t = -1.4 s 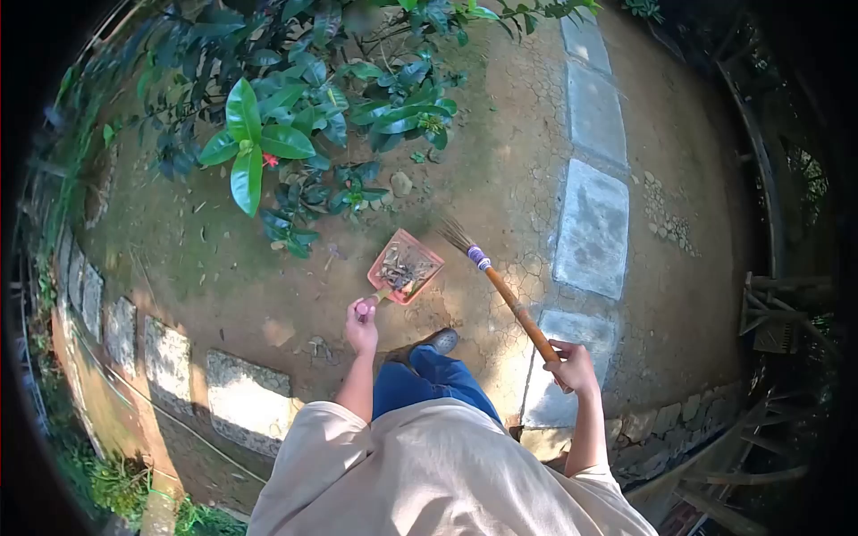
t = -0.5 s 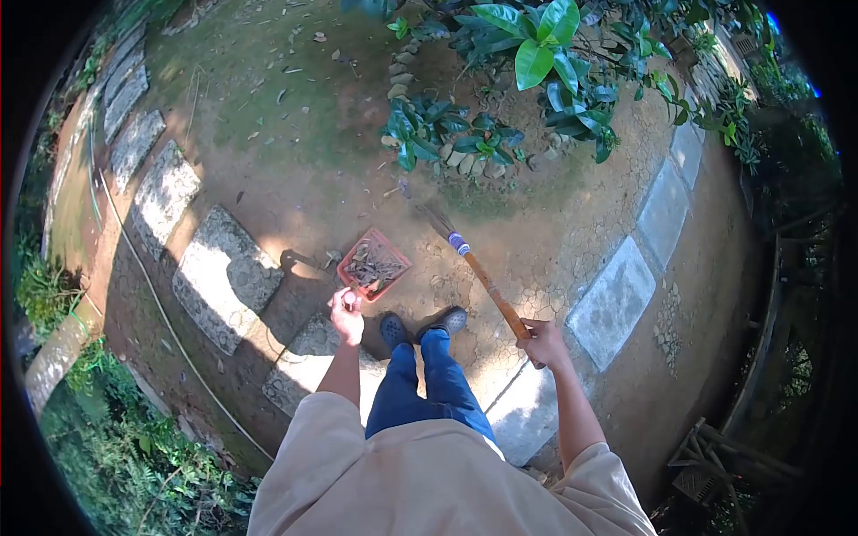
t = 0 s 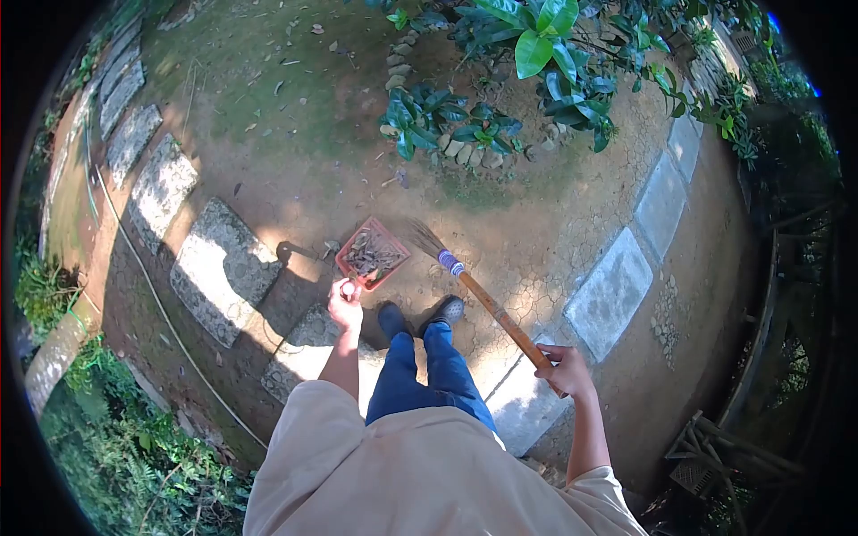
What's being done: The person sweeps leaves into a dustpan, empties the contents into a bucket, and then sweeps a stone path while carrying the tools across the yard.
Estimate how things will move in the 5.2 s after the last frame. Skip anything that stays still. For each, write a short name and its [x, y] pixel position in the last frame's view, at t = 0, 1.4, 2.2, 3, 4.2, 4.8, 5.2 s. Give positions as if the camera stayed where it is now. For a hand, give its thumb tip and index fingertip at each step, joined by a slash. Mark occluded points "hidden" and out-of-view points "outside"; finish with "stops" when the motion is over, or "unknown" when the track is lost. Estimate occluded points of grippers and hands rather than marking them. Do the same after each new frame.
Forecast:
red dustpan with long handle: [370, 256] [396, 280] [397, 292] [338, 294] [285, 321] [291, 312] [293, 300]
stick broom with orange handle and purple band: [483, 296] [521, 337] [507, 341] [444, 341] [382, 288] [373, 317] [369, 283]
left hand: [358, 288]/[347, 279] [369, 305]/[365, 294] [347, 313]/[349, 308] [324, 324]/[314, 321] [283, 356]/[272, 357] [279, 341]/[267, 340] [282, 339]/[269, 340]
right hand: [539, 376]/[541, 348] [545, 414]/[552, 390] [541, 429]/[549, 403] [504, 403]/[503, 377] [450, 345]/[448, 313] [469, 376]/[464, 343] [438, 341]/[434, 310]

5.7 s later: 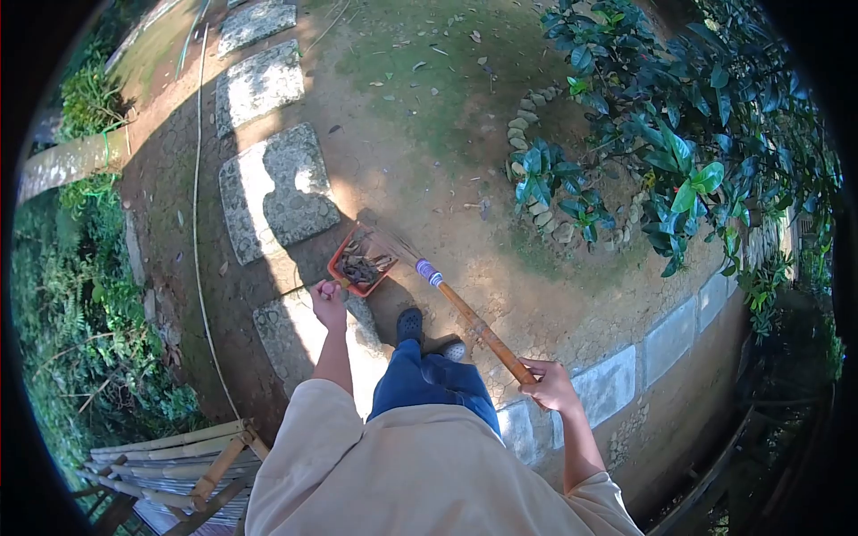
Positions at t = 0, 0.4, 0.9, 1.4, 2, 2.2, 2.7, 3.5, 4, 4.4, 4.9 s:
red dustpan with long handle: [361, 261] [387, 244] [432, 233] [438, 234] [442, 233] [444, 231] [452, 227] [450, 226] [449, 224] [448, 227] [433, 238]
stick broom with orange handle and purple band: [463, 307] [509, 288] [532, 264] [529, 281] [554, 270] [540, 288] [560, 269] [550, 263] [565, 226] [550, 251] [552, 257]
left hand: [338, 288]/[325, 282] [360, 274]/[348, 267] [404, 261]/[393, 253] [413, 261]/[395, 254] [416, 255]/[399, 254] [422, 254]/[405, 254] [428, 252]/[412, 247] [420, 245]/[406, 243] [419, 244]/[406, 244] [418, 248]/[407, 247] [395, 276]/[386, 274]
right hand: [521, 390]/[523, 361] [541, 380]/[548, 356] [554, 339]/[561, 317] [567, 362]/[568, 339] [567, 343]/[574, 323] [574, 357]/[575, 335] [583, 347]/[589, 326] [589, 339]/[589, 316] [587, 290]/[590, 270] [601, 309]/[596, 289] [607, 334]/[605, 308]

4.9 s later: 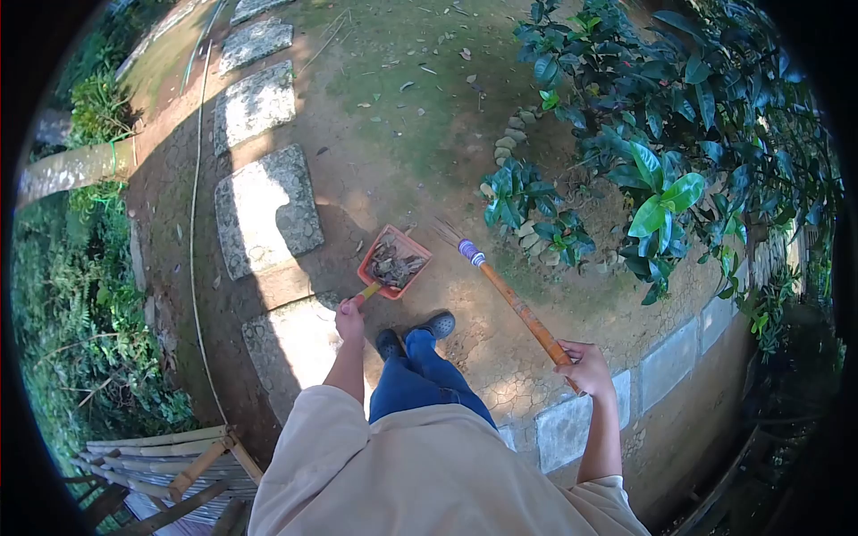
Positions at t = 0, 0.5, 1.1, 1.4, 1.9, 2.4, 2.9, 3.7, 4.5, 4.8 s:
red dustpan with long handle: [393, 264] [358, 296] [358, 300] [347, 300] [345, 300] [346, 290] [343, 292] [351, 275] [359, 225] [351, 199]
stick broom with orange handle and purple band: [500, 287] [472, 282] [447, 312] [430, 291] [406, 323] [449, 301] [425, 305] [427, 256] [454, 215] [439, 165]
left hand: [353, 300]/[347, 298] [348, 330]/[345, 329] [335, 336]/[339, 336] [326, 339]/[332, 338] [330, 330]/[332, 332] [328, 322]/[332, 324] [324, 316]/[323, 316] [327, 307]/[329, 305] [325, 274]/[332, 270] [323, 240]/[329, 239]
right hand: [559, 371]/[560, 342] [514, 346]/[517, 319] [520, 386]/[521, 359] [492, 358]/[496, 329] [477, 381]/[477, 354] [510, 374]/[514, 347] [485, 367]/[485, 343] [490, 326]/[490, 302] [529, 284]/[524, 259] [504, 227]/[502, 206]

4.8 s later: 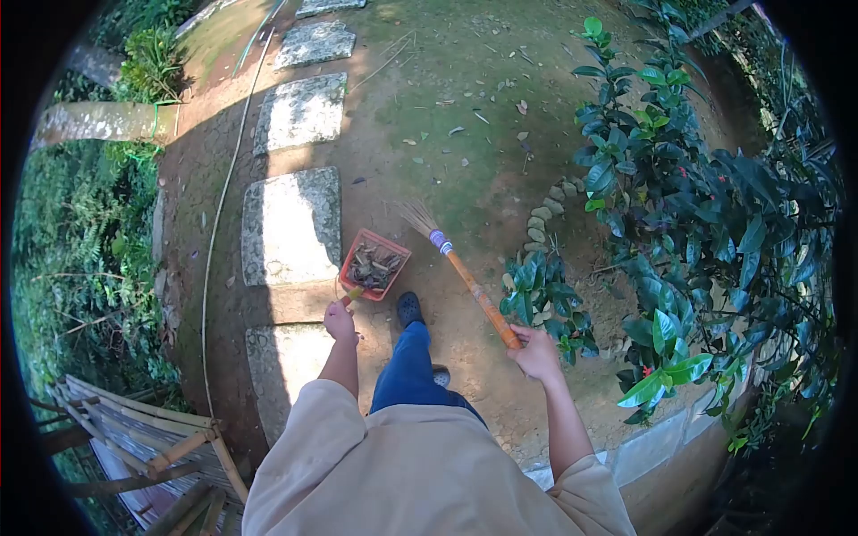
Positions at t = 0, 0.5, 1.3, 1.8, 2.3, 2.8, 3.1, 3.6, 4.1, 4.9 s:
red dustpan with long handle: [373, 267] [365, 248] [358, 213] [357, 197] [358, 199] [357, 221] [358, 230] [368, 216] [391, 177] [398, 160]
stick broom with orange handle and purple band: [464, 272] [439, 257] [432, 171] [392, 126] [425, 155] [429, 168] [423, 197] [457, 159] [487, 140] [478, 118]
left hand: [338, 303]/[344, 300] [334, 275]/[330, 276] [332, 247]/[328, 251] [339, 231]/[335, 235] [339, 236]/[333, 241] [336, 253]/[327, 257] [338, 264]/[330, 266] [342, 248]/[335, 250] [365, 200]/[354, 205] [365, 174]/[360, 176]
right hand: [509, 353]/[514, 327] [500, 320]/[500, 297] [489, 229]/[492, 209] [446, 149]/[438, 139] [508, 169]/[498, 160] [482, 205]/[478, 192] [495, 225]/[486, 209] [518, 205]/[514, 187] [528, 184]/[525, 169] [523, 167]/[518, 153]

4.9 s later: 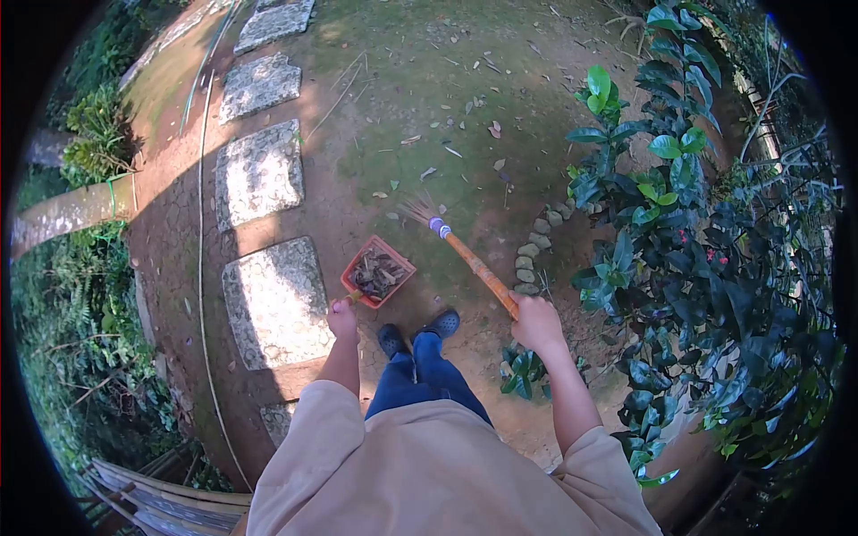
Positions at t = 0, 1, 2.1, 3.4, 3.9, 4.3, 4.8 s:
red dustpan with long handle: [377, 273] [358, 271] [352, 284] [353, 209] [351, 209] [352, 218] [344, 231]
stick broom with orange handle and purple band: [465, 255] [437, 253] [440, 264] [427, 200] [442, 184] [431, 185] [418, 218]
left hand: [347, 301]/[340, 298] [332, 300]/[325, 299] [325, 310]/[321, 307] [320, 235]/[322, 235] [324, 232]/[319, 235] [318, 245]/[314, 249] [306, 260]/[307, 260]
right hand: [520, 321]/[514, 299] [502, 313]/[493, 287] [505, 343]/[505, 310] [499, 243]/[492, 220] [516, 248]/[514, 222] [488, 239]/[490, 217] [491, 264]/[483, 241]

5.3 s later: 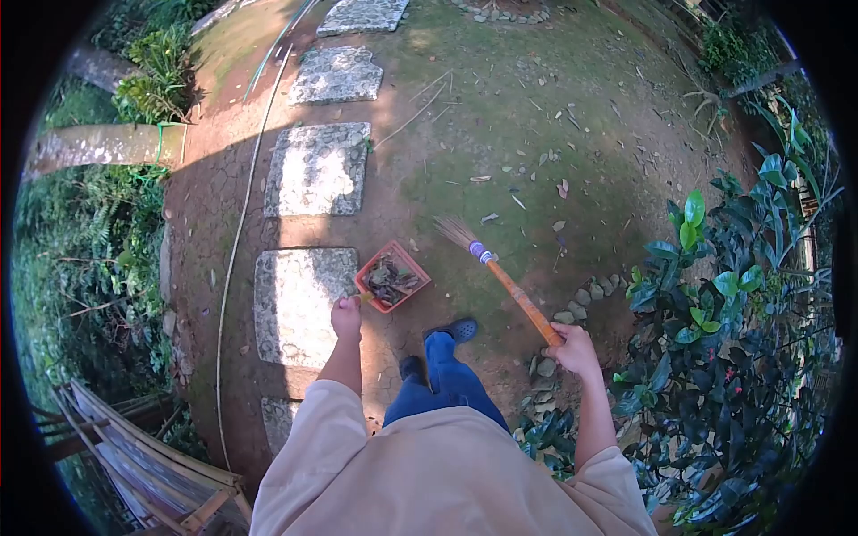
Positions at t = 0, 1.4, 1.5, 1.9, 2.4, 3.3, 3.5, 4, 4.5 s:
red dustpan with long handle: [390, 277] [446, 233] [456, 225] [475, 210] [465, 200] [406, 258] [389, 291] [372, 328] [365, 334]
stick broom with orange handle and purple band: [504, 279] [562, 258] [569, 256] [555, 248] [540, 243] [517, 284] [499, 297] [463, 316] [442, 376]
left hand: [347, 300]/[349, 300] [410, 242]/[397, 240] [419, 233]/[407, 232] [440, 212]/[431, 211] [421, 197]/[415, 196] [350, 283]/[356, 282] [339, 317]/[348, 316] [346, 346]/[347, 347] [348, 351]/[348, 354]
right hand: [550, 353]/[554, 327] [588, 344]/[598, 320] [591, 338]/[599, 317] [571, 326]/[580, 308] [550, 346]/[560, 333] [548, 377]/[555, 348] [538, 384]/[546, 352] [504, 386]/[509, 359] [506, 450]/[509, 420]

